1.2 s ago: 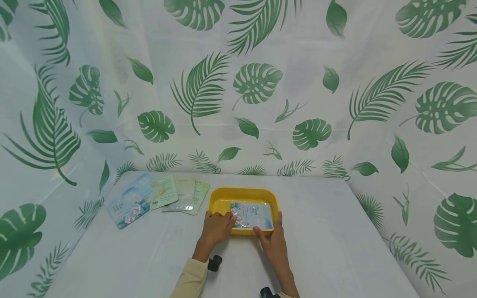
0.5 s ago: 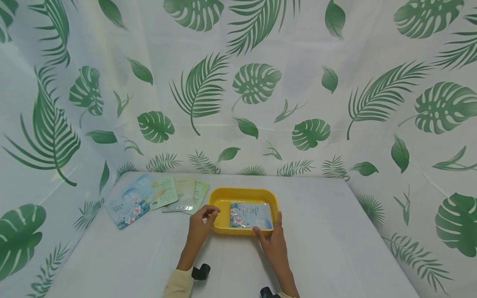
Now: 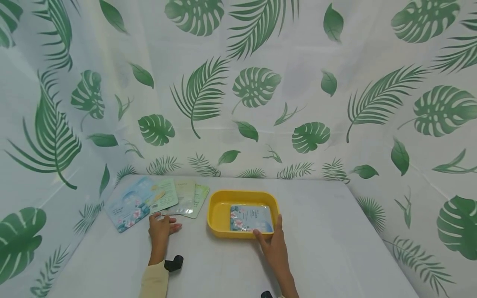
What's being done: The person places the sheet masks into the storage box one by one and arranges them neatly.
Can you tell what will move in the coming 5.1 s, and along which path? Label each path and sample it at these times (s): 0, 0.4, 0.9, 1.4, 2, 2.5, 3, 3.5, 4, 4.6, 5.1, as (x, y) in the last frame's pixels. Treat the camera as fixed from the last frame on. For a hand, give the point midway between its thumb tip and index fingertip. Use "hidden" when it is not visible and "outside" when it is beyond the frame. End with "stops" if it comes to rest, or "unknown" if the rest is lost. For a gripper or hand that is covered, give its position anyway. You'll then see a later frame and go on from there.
beige and silver foil sheet mask packet: (181, 198) (181, 198) (181, 198) (180, 201) (177, 203) (181, 208) (182, 209) (184, 211) (181, 209) (178, 207) (200, 202)
left hand: (173, 213) (173, 211) (178, 213) (169, 213) (170, 213) (172, 215) (173, 214) (179, 213) (175, 211) (172, 210) (192, 204)

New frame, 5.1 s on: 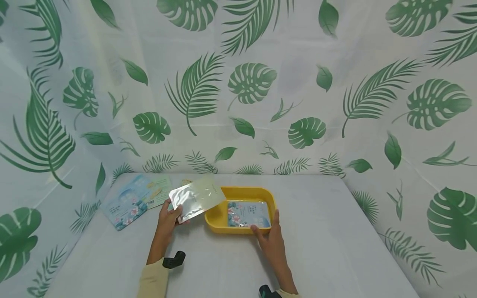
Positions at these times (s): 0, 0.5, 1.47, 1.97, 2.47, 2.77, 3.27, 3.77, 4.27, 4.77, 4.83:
beige and silver foil sheet mask packet: (197, 199) (212, 202) (223, 210) (225, 210) (228, 211) (230, 211) (233, 213) (240, 213) (244, 214) stops
left hand: (189, 201) (203, 201) (215, 203) (218, 202) (220, 203) (221, 203) (225, 209) (230, 214) stops

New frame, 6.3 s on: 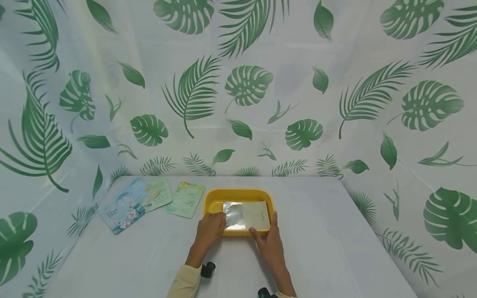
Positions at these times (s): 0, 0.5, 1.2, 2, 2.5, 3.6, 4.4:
left hand: (231, 220) (235, 217) (219, 207) (188, 215) (187, 212) (184, 209) (188, 208)

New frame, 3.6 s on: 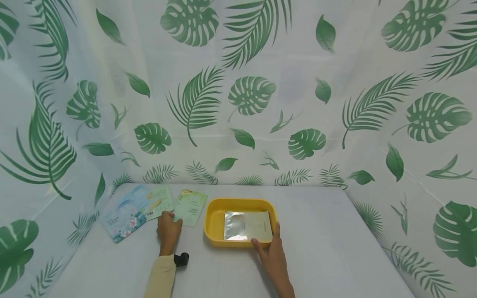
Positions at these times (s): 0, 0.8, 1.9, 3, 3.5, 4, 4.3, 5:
light green sheet mask packet with yellow flowers: (189, 207) (190, 207) (190, 206) (189, 207) (184, 209) (184, 206) (191, 203) (216, 218)
left hand: (185, 217) (190, 217) (188, 215) (189, 218) (182, 215) (179, 211) (184, 205) (210, 203)

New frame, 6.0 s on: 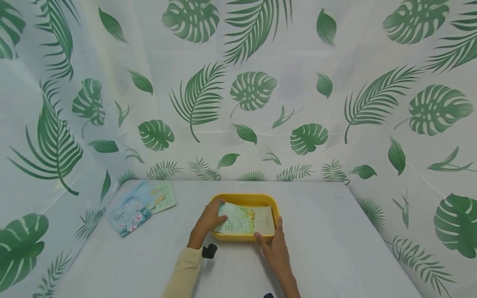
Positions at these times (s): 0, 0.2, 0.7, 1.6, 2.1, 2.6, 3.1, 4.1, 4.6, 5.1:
light green sheet mask packet with yellow flowers: (236, 219) (239, 219) (243, 220) (250, 220) stops
left hand: (234, 209) (236, 211) (237, 214) (242, 219) (242, 218) (242, 218) (242, 218) (241, 218) (241, 218) (239, 214)

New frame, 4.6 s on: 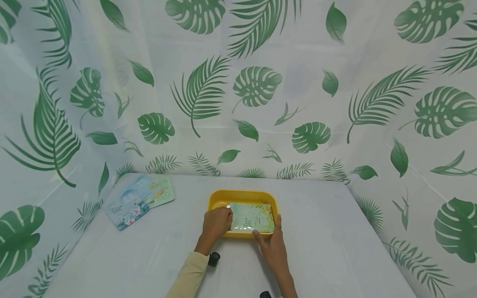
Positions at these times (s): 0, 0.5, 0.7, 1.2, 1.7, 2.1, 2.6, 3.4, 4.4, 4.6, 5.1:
blue sheet mask packet with pink flowers: (127, 209) (127, 209) (127, 209) (127, 209) (127, 209) (127, 209) (127, 209) (126, 210) (121, 211) stops
left hand: (240, 215) (238, 211) (238, 210) (233, 213) (202, 209) (152, 215) (134, 224) (125, 224) (121, 224) (120, 225) (114, 227)

